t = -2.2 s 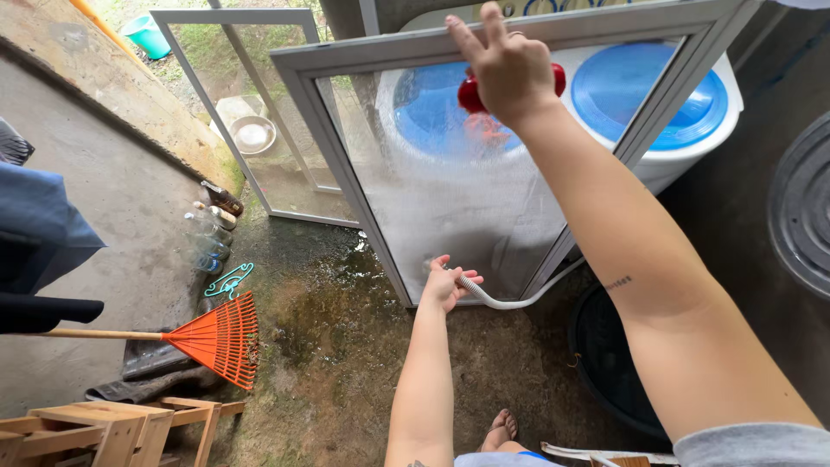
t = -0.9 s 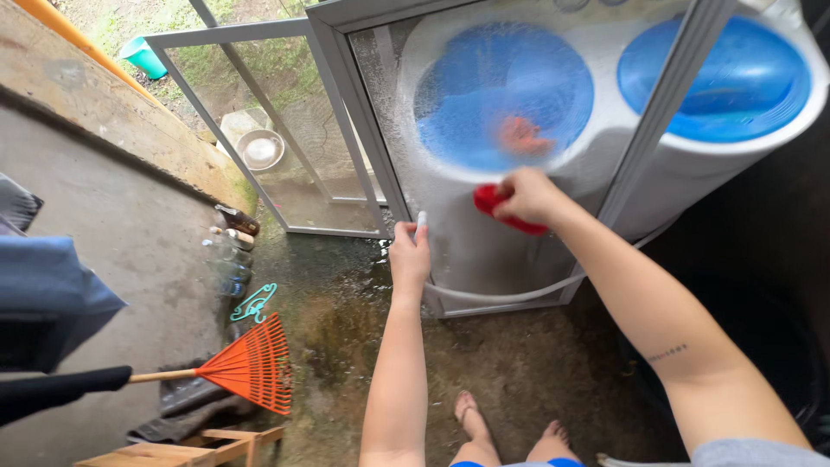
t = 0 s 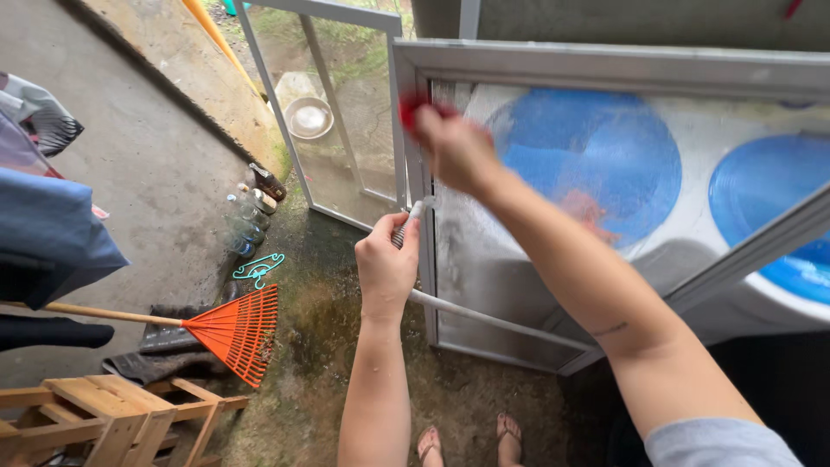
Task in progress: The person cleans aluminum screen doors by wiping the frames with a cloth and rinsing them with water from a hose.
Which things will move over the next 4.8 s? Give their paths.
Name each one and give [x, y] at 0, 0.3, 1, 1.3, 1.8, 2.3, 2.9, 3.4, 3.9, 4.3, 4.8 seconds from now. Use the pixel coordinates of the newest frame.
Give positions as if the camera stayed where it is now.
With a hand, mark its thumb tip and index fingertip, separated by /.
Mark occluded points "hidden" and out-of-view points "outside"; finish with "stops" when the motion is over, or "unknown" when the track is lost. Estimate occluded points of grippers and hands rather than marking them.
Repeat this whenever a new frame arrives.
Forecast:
red scrub brush: [434, 119] [448, 207] [436, 136] [486, 31] [431, 62] [482, 70] outside [804, 98] [749, 97] [760, 120] outside
white corrugated hose: [467, 313] [460, 293] [434, 276] [448, 270] [460, 263] [473, 256] [614, 319] [694, 305] [740, 310] [756, 306] [720, 272]
left hand: [414, 218]/[408, 215] [407, 167]/[400, 160] [390, 133]/[384, 129] [409, 106]/[401, 100] [427, 92]/[418, 86] [447, 73]/[440, 68] [663, 104]/[646, 98] [794, 124]/[770, 113] outside outside outside/[817, 103]
right hand: [422, 139]/[427, 130] [421, 199]/[421, 184] [418, 161]/[417, 141] [482, 53]/[473, 48] [433, 82]/[435, 79] [468, 100]/[466, 103] outside/[828, 153] [780, 121]/[779, 115] [749, 129]/[728, 125] [795, 140]/[804, 116] outside

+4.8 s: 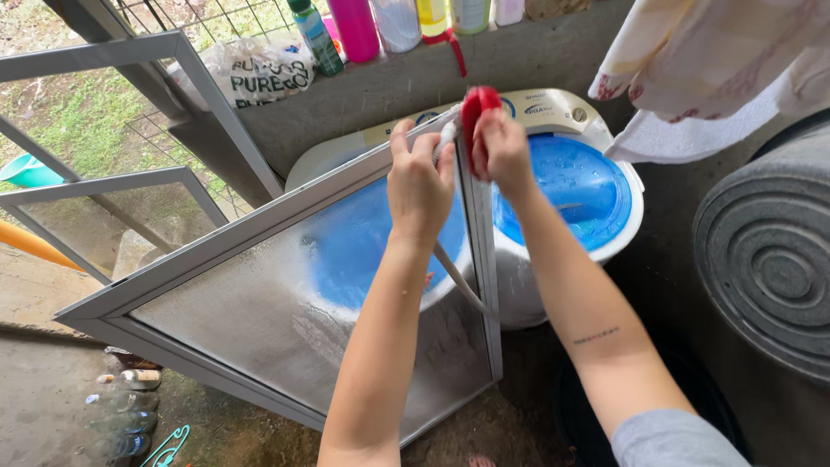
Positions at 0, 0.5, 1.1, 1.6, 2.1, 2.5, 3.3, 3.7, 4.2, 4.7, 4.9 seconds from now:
aluminum screen door: [363, 298] [356, 291] [353, 289] [353, 293] [348, 290] [344, 279] [345, 286] [346, 283] [344, 284] [316, 301] [256, 311]
red scrub brush: [481, 130] [467, 182] [481, 235] [480, 183] [473, 222] [514, 173] [471, 288] [464, 180] [509, 204] [473, 208] [396, 221]
white corrugated hose: [459, 282] [445, 274] [439, 265] [438, 272] [436, 274] [443, 279] [437, 276] [446, 278] [448, 286] [431, 350] [410, 389]
left hand: [449, 146]/[439, 141] [435, 157]/[423, 160] [432, 156]/[422, 159] [432, 160]/[423, 162] [428, 163]/[418, 164] [431, 166]/[419, 166] [428, 183]/[421, 185] [426, 186]/[420, 186] [434, 190]/[427, 193] [379, 281]/[375, 281] [354, 342]/[350, 338]
right hand: [490, 117]/[483, 141] [467, 177]/[463, 172] [486, 214]/[477, 231] [501, 155]/[486, 182] [485, 205]/[472, 224] [479, 196]/[496, 171] [469, 271]/[469, 292] [483, 171]/[465, 190] [474, 229]/[485, 199] [440, 251]/[442, 228] [368, 276]/[369, 253]

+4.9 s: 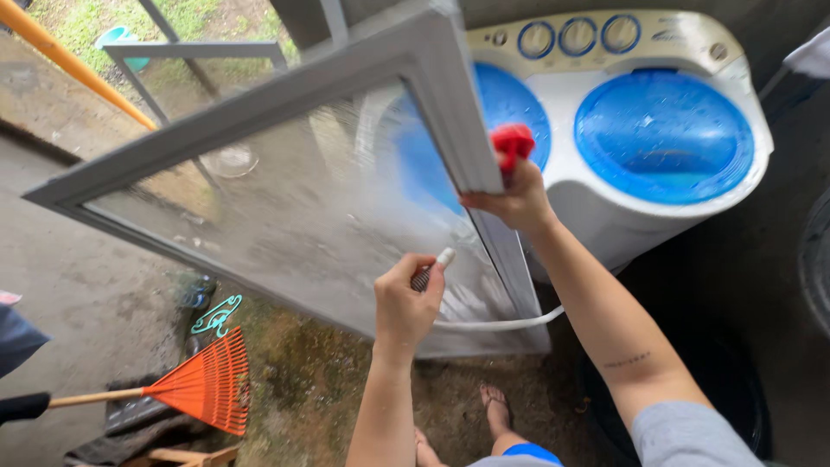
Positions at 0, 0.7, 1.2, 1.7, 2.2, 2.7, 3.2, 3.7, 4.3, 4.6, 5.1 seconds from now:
aluminum screen door: [337, 214] [356, 264] [349, 278] [355, 293] [435, 317] [423, 308] [423, 296] [422, 284] [432, 263] stops
red scrub brush: [511, 149] [321, 217] [402, 223] [485, 262] [453, 289] [430, 281] [399, 261] [406, 270] [406, 305] [391, 287] [366, 275]
white corrugated hose: [486, 326] [467, 341] [464, 332] [457, 315] [445, 369] [429, 364] [417, 367] [417, 354] [399, 360] [381, 346] [367, 348]
left hand: [439, 266]/[434, 261] [463, 285]/[451, 279] [426, 290]/[404, 278] [404, 300]/[388, 290] [388, 339]/[392, 339] [369, 342]/[370, 343] [373, 324]/[371, 319] [371, 311]/[371, 307] [363, 313]/[363, 309] [351, 313]/[351, 309] [329, 319]/[328, 314]
right hand: [464, 203]/[471, 179] [312, 276]/[312, 248] [386, 275]/[382, 250] [472, 287]/[470, 276] [442, 310]/[434, 299] [415, 308]/[418, 298] [386, 287]/[395, 280] [390, 284]/[402, 289] [398, 308]/[400, 307] [385, 298]/[388, 297] [357, 284]/[360, 282]

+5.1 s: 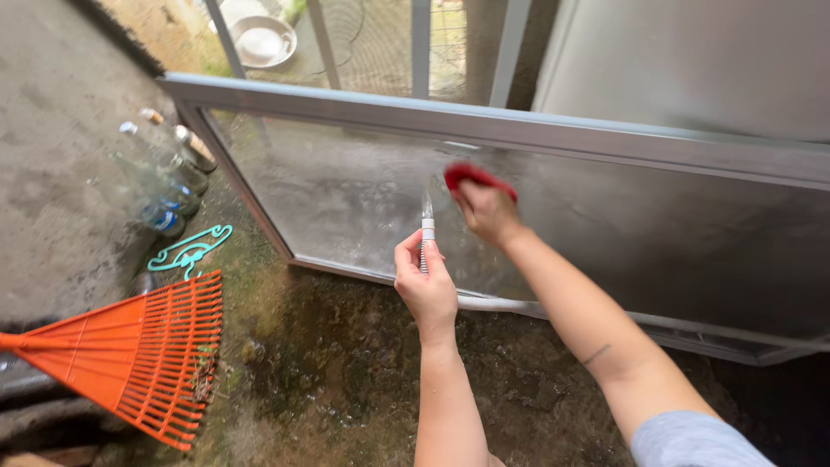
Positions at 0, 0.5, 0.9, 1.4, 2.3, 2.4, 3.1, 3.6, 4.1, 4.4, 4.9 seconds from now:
red scrub brush: [477, 183] [389, 148] [353, 149] [349, 145] [285, 165] [291, 157] [334, 186] [408, 249] [368, 205] [374, 158] [404, 203]
white corrugated hose: [506, 305] [431, 317] [417, 333] [406, 318] [353, 320] [346, 318] [338, 329] [367, 331] [374, 305] [377, 305] [381, 307]
left hand: [429, 241]/[423, 233] [327, 271]/[317, 258] [337, 259]/[329, 242] [343, 254]/[336, 236] [270, 261]/[261, 245] [266, 263]/[259, 247] [271, 261]/[262, 244] [296, 266]/[292, 251] [307, 209]/[303, 193] [332, 206]/[329, 193] [344, 205]/[343, 197]
right hand: [457, 197]/[461, 196] [376, 174]/[382, 174] [344, 163]/[344, 160] [351, 168]/[349, 162] [286, 173]/[287, 171] [284, 172]/[285, 169] [332, 198]/[328, 190] [395, 256]/[386, 251] [364, 216]/[360, 208] [374, 183]/[378, 177] [380, 216]/[381, 202]

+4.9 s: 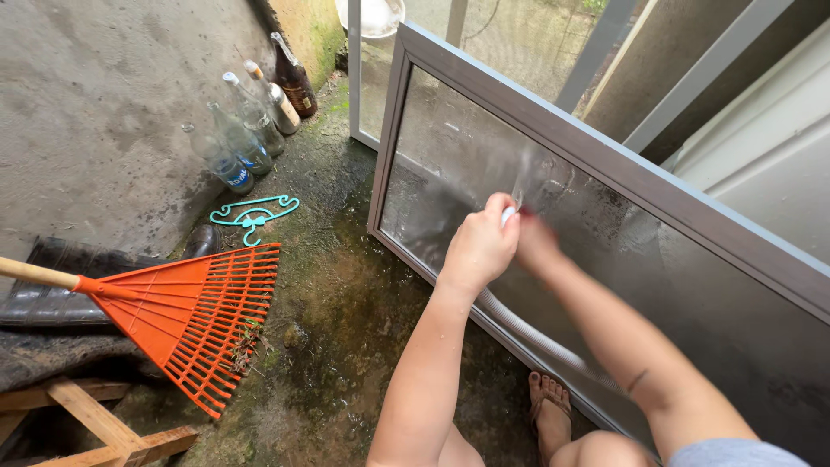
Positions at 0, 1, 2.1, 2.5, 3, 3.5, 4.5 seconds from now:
red scrub brush: [529, 219] [465, 236] [418, 172] [409, 85] [426, 179] hidden hidden
white corrugated hose: [525, 331] [453, 333] [429, 321] [427, 325] [435, 330] [464, 325] [495, 333]
left hand: [515, 213]/[508, 203] [414, 219]/[403, 201] [389, 222]/[381, 216] [387, 225]/[379, 220] [401, 229]/[394, 223] [436, 218]/[431, 208] [485, 220]/[480, 209]
right hand: [499, 225]/[501, 211] [428, 237]/[438, 223] [411, 181]/[407, 170] [407, 92]/[397, 108] [421, 172]/[424, 182] [434, 238]/[433, 240] [473, 238]/[474, 232]

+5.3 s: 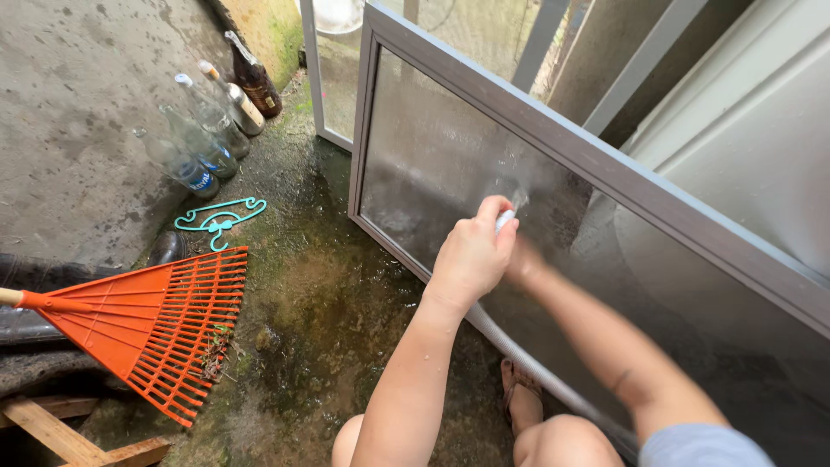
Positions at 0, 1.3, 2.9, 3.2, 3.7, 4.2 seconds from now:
red scrub brush: hidden [565, 190] [420, 94] [447, 243] [427, 209] [383, 118]
white corrugated hose: [512, 350] [556, 361] [438, 307] [409, 326] [404, 319] [398, 323]
left hand: [516, 218]/[508, 203] [565, 230]/[557, 214] [401, 191]/[394, 175] [377, 190]/[371, 177] [365, 195]/[357, 181] [353, 207]/[345, 195]
right hand: [481, 248]/[481, 233] [557, 218]/[559, 204] [417, 120]/[417, 117] [397, 224]/[402, 218] [387, 179]/[388, 178] [367, 116]/[370, 108]

